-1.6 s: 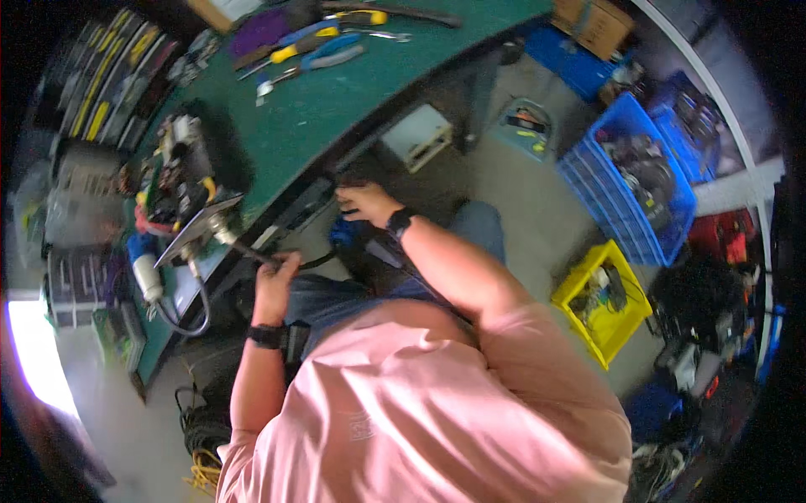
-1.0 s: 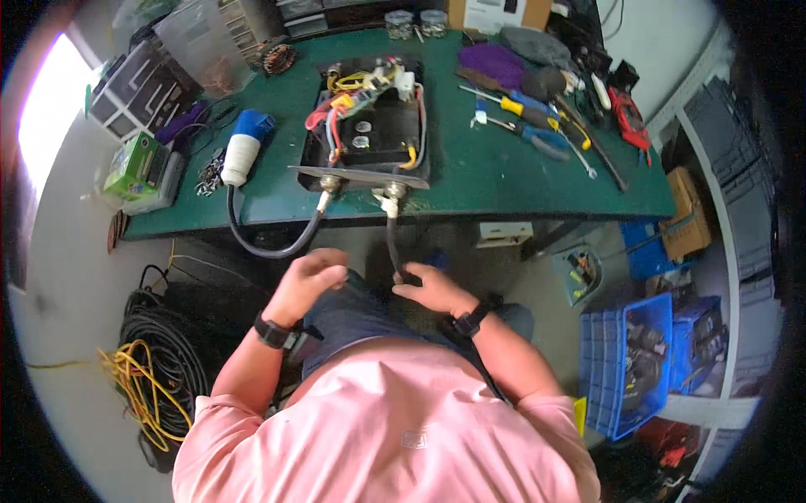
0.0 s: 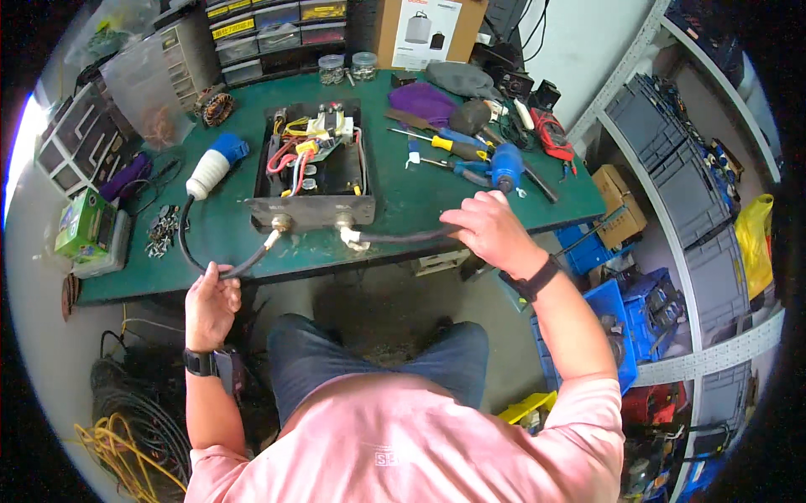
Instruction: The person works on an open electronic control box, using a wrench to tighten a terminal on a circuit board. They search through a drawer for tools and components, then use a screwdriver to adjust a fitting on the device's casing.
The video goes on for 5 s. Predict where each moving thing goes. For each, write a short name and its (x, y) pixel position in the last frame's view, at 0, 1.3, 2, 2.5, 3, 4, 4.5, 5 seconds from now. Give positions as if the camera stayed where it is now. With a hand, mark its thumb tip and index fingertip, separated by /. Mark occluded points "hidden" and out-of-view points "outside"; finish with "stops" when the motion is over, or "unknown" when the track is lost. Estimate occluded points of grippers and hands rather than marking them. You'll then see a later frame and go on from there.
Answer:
black cable with blue plug: (451, 231) (436, 248) stops
black cable with white and blue plug: (195, 264) (215, 256) stops
grey drawer of parts: hidden (326, 273) (319, 287) (326, 317) (326, 326) (335, 334) stops
left hand: (207, 262)/(225, 267) (314, 275)/(324, 276) (312, 293)/(311, 301) (266, 364)/(274, 349) (242, 359)/(234, 352) (249, 325)/(239, 328) (233, 338)/(225, 341) (240, 339)/(231, 338)
right hand: (457, 235)/(450, 223) (402, 316)/(404, 299) (396, 304)/(395, 298) (420, 326)/(422, 309) (418, 358)/(416, 343) (432, 361)/(431, 345) (419, 356)/(417, 349) (373, 292)/(376, 294)

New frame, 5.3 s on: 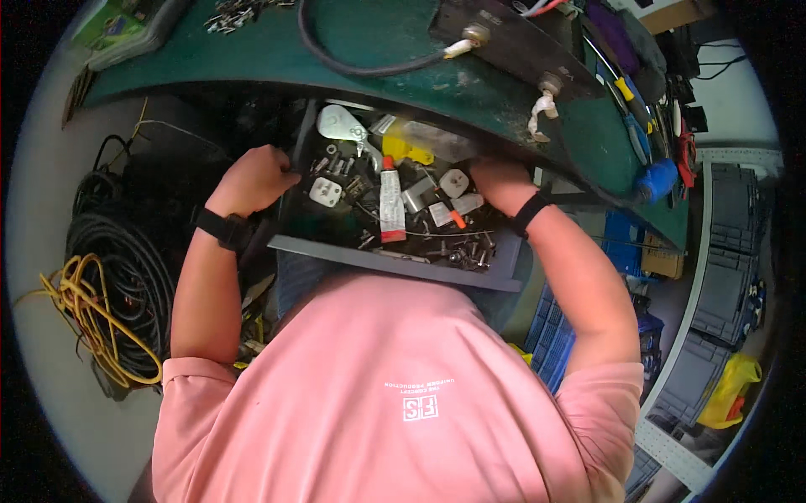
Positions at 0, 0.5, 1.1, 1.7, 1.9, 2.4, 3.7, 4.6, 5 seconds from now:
open black electronic control box: (523, 38) (523, 38) (523, 38) (523, 38) (523, 38) (523, 38) (545, 4) (519, 3) (522, 2)
grey drawer of parts: (401, 201) (397, 197) (429, 216) stops
silver ring wrench: hidden hidden (472, 181) (496, 189) (485, 176) (491, 176) (634, 96) (583, 82) (582, 78)
left hand: (293, 177)/(280, 174) (278, 157)/(267, 151) (441, 176)/(441, 171) (446, 129)/(447, 139) (420, 122)/(424, 134) (430, 137)/(430, 144) outside (467, 4)/(442, 6) (470, 1)/(435, 15)
right hand: (479, 175)/(478, 173) (489, 171)/(485, 171) (474, 194)/(469, 204) (518, 184)/(485, 178) (531, 191)/(495, 180) (535, 197)/(507, 177) (645, 119)/(638, 113) (595, 99)/(596, 112) (597, 93)/(595, 98)

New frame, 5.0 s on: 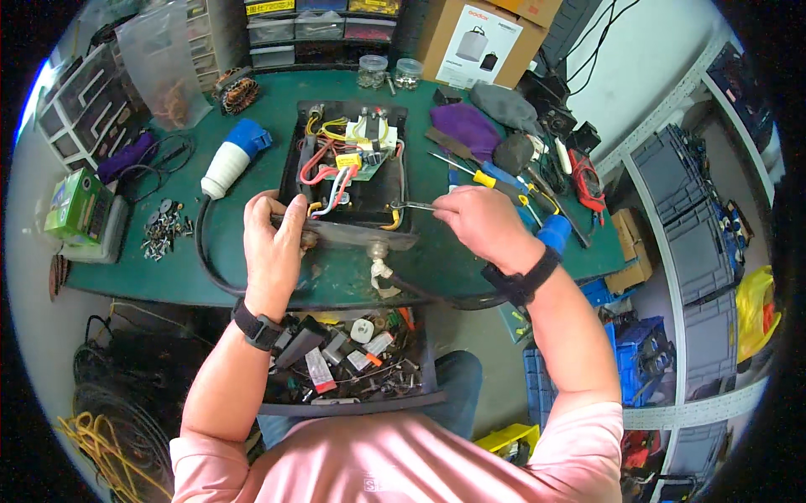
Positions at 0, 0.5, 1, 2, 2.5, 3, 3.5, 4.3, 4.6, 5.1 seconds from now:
silver ring wrench: (424, 206) (418, 196) (414, 202) (421, 212) (422, 204) (414, 206) (415, 206) (413, 222) (414, 221) (419, 207)
left hand: (301, 201)/(285, 219) (289, 213)/(284, 219) (283, 223)/(285, 224) (287, 228)/(286, 222) (310, 236)/(307, 222) (386, 266)/(385, 221) (389, 278)/(390, 224) stops
right hand: (440, 214)/(444, 216) (437, 198)/(434, 190) (429, 204)/(438, 202) (431, 218)/(443, 221) (433, 208)/(436, 206) (425, 212)/(437, 217) (428, 210)/(433, 209) (423, 233)/(434, 242) (425, 232)/(436, 241) (435, 212)/(446, 210)

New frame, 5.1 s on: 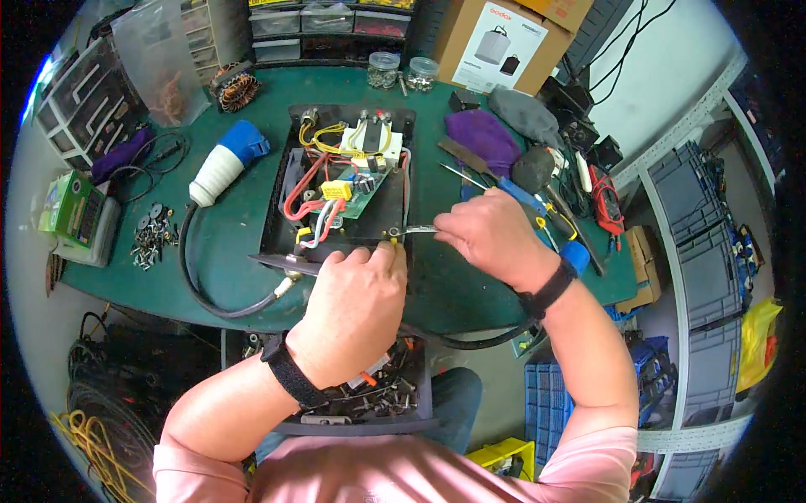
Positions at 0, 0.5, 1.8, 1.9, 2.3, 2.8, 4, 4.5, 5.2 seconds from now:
silver ring wrench: (424, 229) (414, 218) (363, 239) (364, 239) (360, 240) (363, 237) (369, 221) (373, 186) (378, 143)
left hand: (388, 308)/(391, 251) (400, 313)/(407, 252) (368, 343)/(385, 285) (368, 343)/(385, 285) (369, 350)/(385, 287) (366, 348)/(385, 286) (366, 343)/(384, 284) (364, 341)/(384, 286) (369, 350)/(385, 284)
right hand: (441, 236)/(454, 234) (431, 230)/(435, 227) (376, 250)/(377, 249) (375, 250)/(377, 249) (362, 248)/(375, 260) (362, 243)/(374, 246) (365, 219)/(381, 222) (377, 210)/(387, 207) (379, 178)/(388, 165)

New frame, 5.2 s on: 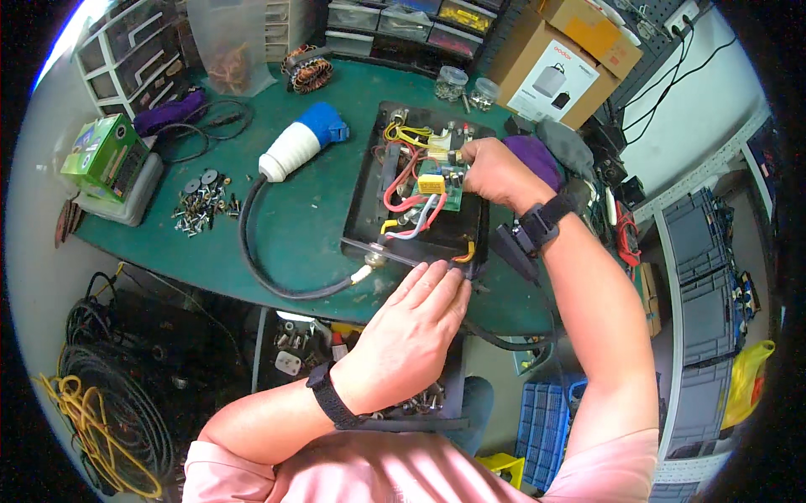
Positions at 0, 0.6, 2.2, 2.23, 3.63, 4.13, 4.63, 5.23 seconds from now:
open black electronic control box: (422, 189) (419, 190) hidden hidden (442, 151) stops
silver ring wrench: (453, 153) (465, 183) (547, 392) (519, 402) (267, 328) (271, 326) (277, 333) (288, 337)
white glue tube with red ends: hidden hidden (344, 356) (344, 356) (344, 356) (343, 362) (400, 335) (401, 345)
clear plastic bag: hidden hidden (384, 315) (384, 315) (360, 297) (370, 302) (370, 302) (373, 286)
left hand: (435, 343)/(466, 281) (434, 340)/(465, 283) (270, 368)/(280, 346) (281, 375)/(291, 352) (253, 348)/(252, 342) (259, 349)/(257, 340) (267, 351)/(264, 345) (275, 354)/(275, 347)
right hand: (450, 185)/(457, 174) (449, 213)/(458, 204) (570, 383)/(570, 384) (548, 394)/(549, 395) (383, 312)/(381, 302) (353, 362)/(342, 358) (428, 355)/(424, 353) (378, 306)/(364, 287)

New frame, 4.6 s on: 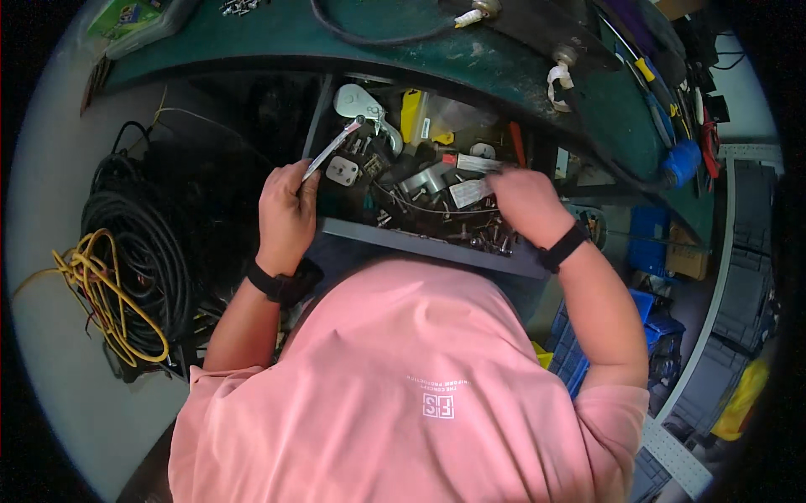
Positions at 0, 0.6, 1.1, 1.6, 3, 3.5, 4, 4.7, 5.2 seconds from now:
grey drawer of parts: (431, 176) (431, 176) (424, 160) (430, 147) (437, 154) stops
silver ring wrench: (330, 150) (343, 156) (342, 159) (347, 165) (358, 175) (360, 177) (365, 179) (366, 174) (342, 172)
white glue tube with red ends: (476, 163) (478, 178) (480, 193) (480, 193) (480, 193) (480, 193) (480, 193) (480, 193) hidden
clear plastic bag: (451, 117) (449, 103) (490, 116) (490, 116) (487, 146) (485, 138) (471, 85) (486, 92) (488, 97)
left hand: (316, 173)/(313, 166) (326, 178)/(326, 170) (328, 181)/(327, 188) (333, 180)/(329, 188) (337, 191)/(330, 194) (341, 194)/(334, 196) (343, 197)/(338, 199) (345, 200)/(343, 191) (328, 204)/(324, 192)
right hand: (505, 193)/(498, 190) (453, 127)/(436, 105) (488, 240)/(495, 233) (489, 256)/(499, 256) (477, 194)/(479, 164) (479, 186)/(476, 151) (489, 79)/(490, 62) (483, 112)/(476, 82) (365, 116)/(365, 102)

